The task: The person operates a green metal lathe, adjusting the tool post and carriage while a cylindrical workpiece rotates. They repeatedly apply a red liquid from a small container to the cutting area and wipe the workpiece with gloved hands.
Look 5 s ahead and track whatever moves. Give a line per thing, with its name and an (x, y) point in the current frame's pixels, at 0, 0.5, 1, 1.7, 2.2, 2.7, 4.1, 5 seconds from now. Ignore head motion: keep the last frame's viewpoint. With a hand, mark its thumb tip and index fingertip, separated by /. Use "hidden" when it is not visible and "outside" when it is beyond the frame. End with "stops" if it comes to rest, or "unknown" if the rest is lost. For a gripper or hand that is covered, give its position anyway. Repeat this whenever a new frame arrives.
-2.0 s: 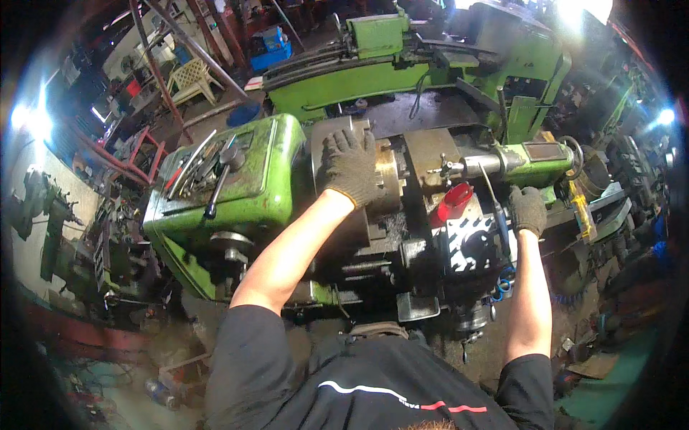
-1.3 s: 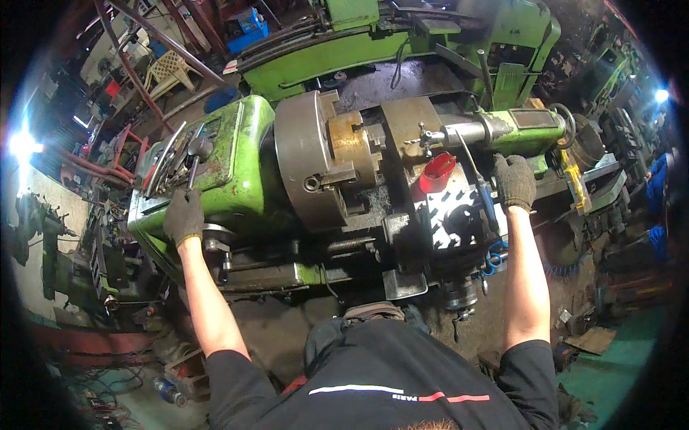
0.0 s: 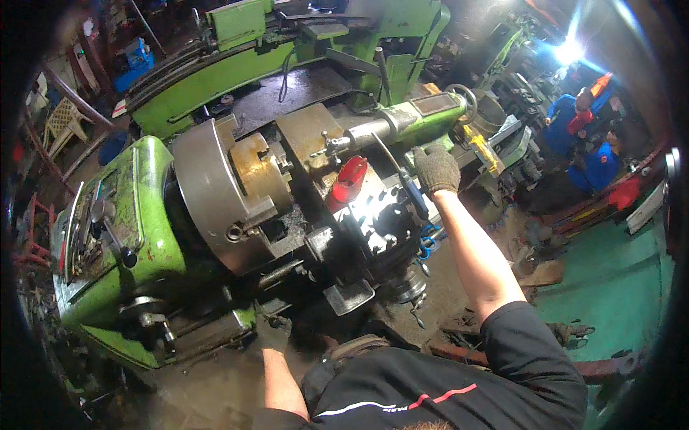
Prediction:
thin bent spindle control lever: (262, 314) (279, 323) (274, 321) hidden hidden hidden hidden hidden
left hand: (261, 310)/(275, 312) (303, 324)/(295, 324) (334, 363)/(324, 362) (370, 296)/(354, 294) (338, 273)/(323, 271) (330, 186)/(313, 189) (343, 180)/(334, 180) (337, 182)/(327, 184)
right hand: (418, 147)/(426, 155) (400, 150)/(404, 156) (466, 241)/(466, 239) (477, 251)/(477, 247) (477, 183)/(476, 183) (358, 169)/(357, 160) (367, 177)/(363, 175) (367, 162)/(362, 164)

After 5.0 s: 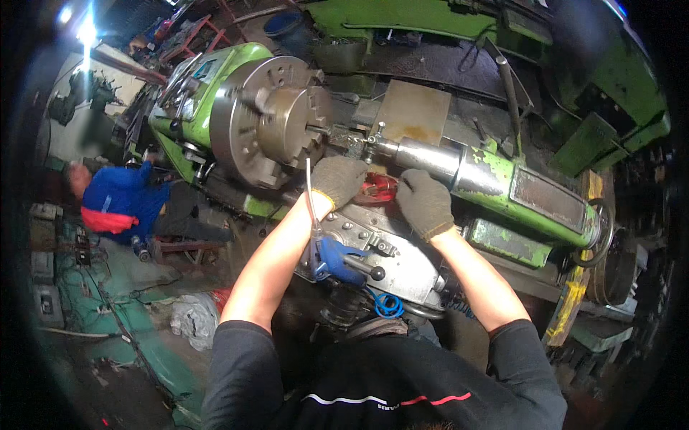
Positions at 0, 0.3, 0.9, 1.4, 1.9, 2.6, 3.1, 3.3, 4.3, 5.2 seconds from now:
small red-handled brush: (388, 184) (404, 174) (422, 143) (361, 118) (362, 120) (350, 125) (367, 118) (367, 118) (354, 116) (353, 116)
left hand: (364, 176)/(362, 170) (360, 173)/(361, 171) (328, 197)/(327, 198) (346, 220)/(342, 202) (342, 217)/(337, 206) (340, 216)/(334, 207) (342, 217)/(335, 209) (340, 217)/(334, 208) (338, 217)/(334, 207) (327, 217)/(327, 214)
right hand: (403, 183)/(405, 182) (428, 171)/(426, 166) (439, 140)/(440, 143) (376, 110)/(366, 100) (380, 111)/(370, 103) (367, 119)/(359, 110) (379, 109)/(374, 103) (380, 107)/(377, 102) (368, 100)/(373, 101) (366, 99)/(369, 99)

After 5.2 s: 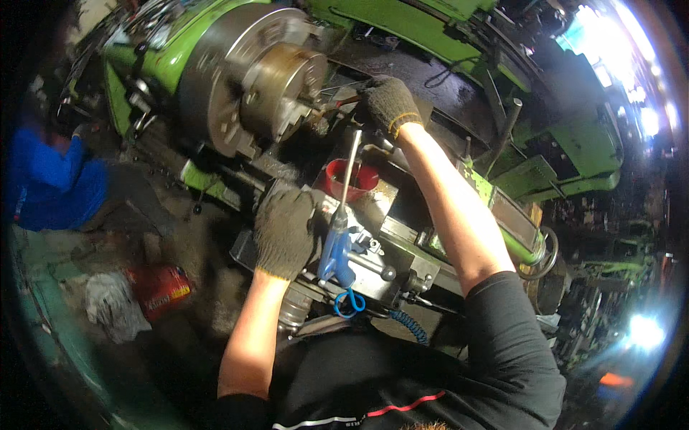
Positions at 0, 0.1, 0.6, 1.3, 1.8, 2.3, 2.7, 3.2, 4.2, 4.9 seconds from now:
small red-handled brush: (344, 102) (358, 87) (353, 102) (346, 120) (341, 123) (336, 120) (342, 120) (381, 138) (420, 133) hidden
left hand: (314, 208)/(311, 204) (310, 208)/(303, 214) (297, 232)/(289, 218) (302, 229)/(296, 221) (302, 226)/(299, 223) (300, 231)/(300, 225) (301, 228)/(296, 223) (309, 218)/(299, 212) (313, 210)/(315, 199) (312, 185)/(314, 176)
right hand: (367, 90)/(366, 91) (382, 78)/(378, 82) (410, 106)/(415, 101) (366, 108)/(355, 108) (351, 114)/(342, 114) (350, 107)/(344, 111) (349, 112)/(344, 116) (384, 126)/(376, 128) (451, 130)/(445, 118) (462, 284)/(471, 274)

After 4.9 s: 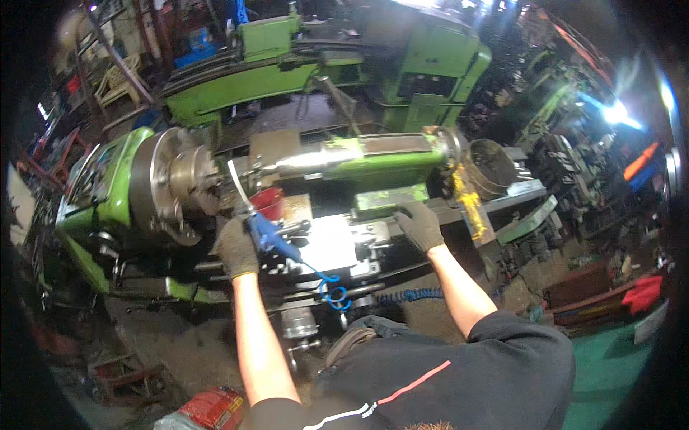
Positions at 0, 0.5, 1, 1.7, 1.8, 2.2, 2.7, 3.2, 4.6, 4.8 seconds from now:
tailstock handwheel: (453, 148) (450, 152) (447, 153) (450, 152) (445, 151) (443, 146) (450, 148) (456, 147) (433, 145) (434, 144)
left hand: (247, 223)/(245, 218) (238, 234)/(236, 229) (226, 246)/(229, 245) (242, 232)/(237, 232) (240, 233)/(236, 232) (258, 234)/(248, 226) (264, 236)/(251, 229) (275, 244)/(260, 231) (269, 241)/(256, 230) (263, 239)/(253, 230)
right hand: (398, 214)/(401, 204) (443, 173)/(445, 144) (447, 140)/(444, 135) (463, 190)/(469, 183) (465, 161)/(474, 157) (445, 126)/(462, 125) (456, 141)/(444, 144) (471, 143)/(458, 139) (451, 143)/(444, 151) (453, 146)/(447, 153)

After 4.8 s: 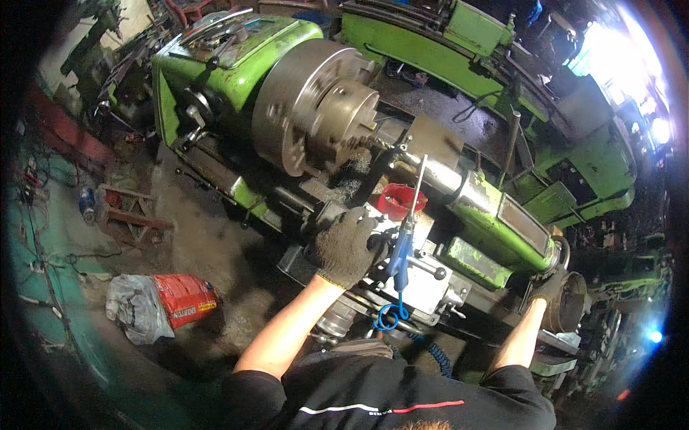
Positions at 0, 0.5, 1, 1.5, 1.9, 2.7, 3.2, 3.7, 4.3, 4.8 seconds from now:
tailstock handwheel: (557, 258) (555, 261) (551, 265) (541, 259) (554, 267) stops
left hand: (376, 237)/(374, 222) (373, 230)/(374, 222) (303, 308)/(290, 294) (303, 385)/(290, 383) (300, 386)/(289, 382) (297, 365)/(296, 361) (301, 385)/(302, 379) (285, 352)/(284, 348) (524, 356)/(535, 343) (577, 414)/(595, 398)
right hand: (563, 266)/(555, 268) (560, 272)/(554, 276) (550, 253)/(545, 256) (534, 259)/(530, 258) (553, 243)/(548, 241) (456, 357)/(459, 356) (457, 370)/(458, 368) (458, 291)/(464, 278) (425, 237)/(431, 224) (453, 248)/(458, 235)

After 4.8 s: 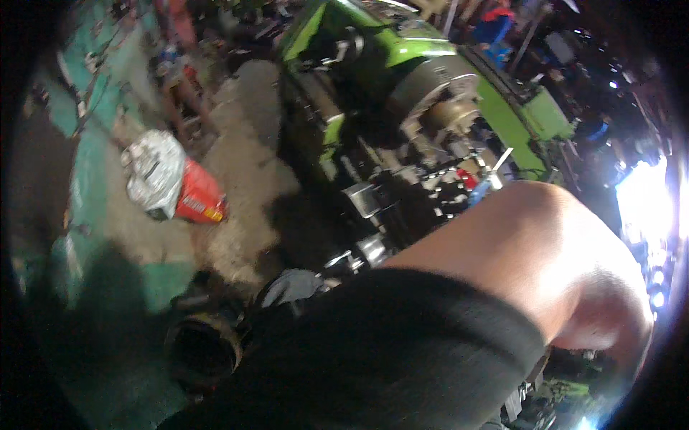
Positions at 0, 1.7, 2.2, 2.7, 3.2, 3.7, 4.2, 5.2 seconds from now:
thin bent spindle control lever: hidden hidden hidden hidden (328, 150) (328, 150) (329, 148) (344, 155)
left hand: (590, 336)/(598, 333) (256, 290)/(258, 283) (252, 310)/(249, 305) (254, 299)/(250, 298) (283, 245)/(283, 245) (323, 203)/(322, 200) (319, 144)/(322, 149) (381, 177)/(381, 174)
right hand: (494, 224)/(497, 221) (468, 192)/(464, 190) (471, 188)/(463, 190) (485, 191)/(478, 191) (393, 362)/(393, 367) (334, 369)/(334, 374) (374, 372)/(377, 376) (494, 214)/(493, 216)

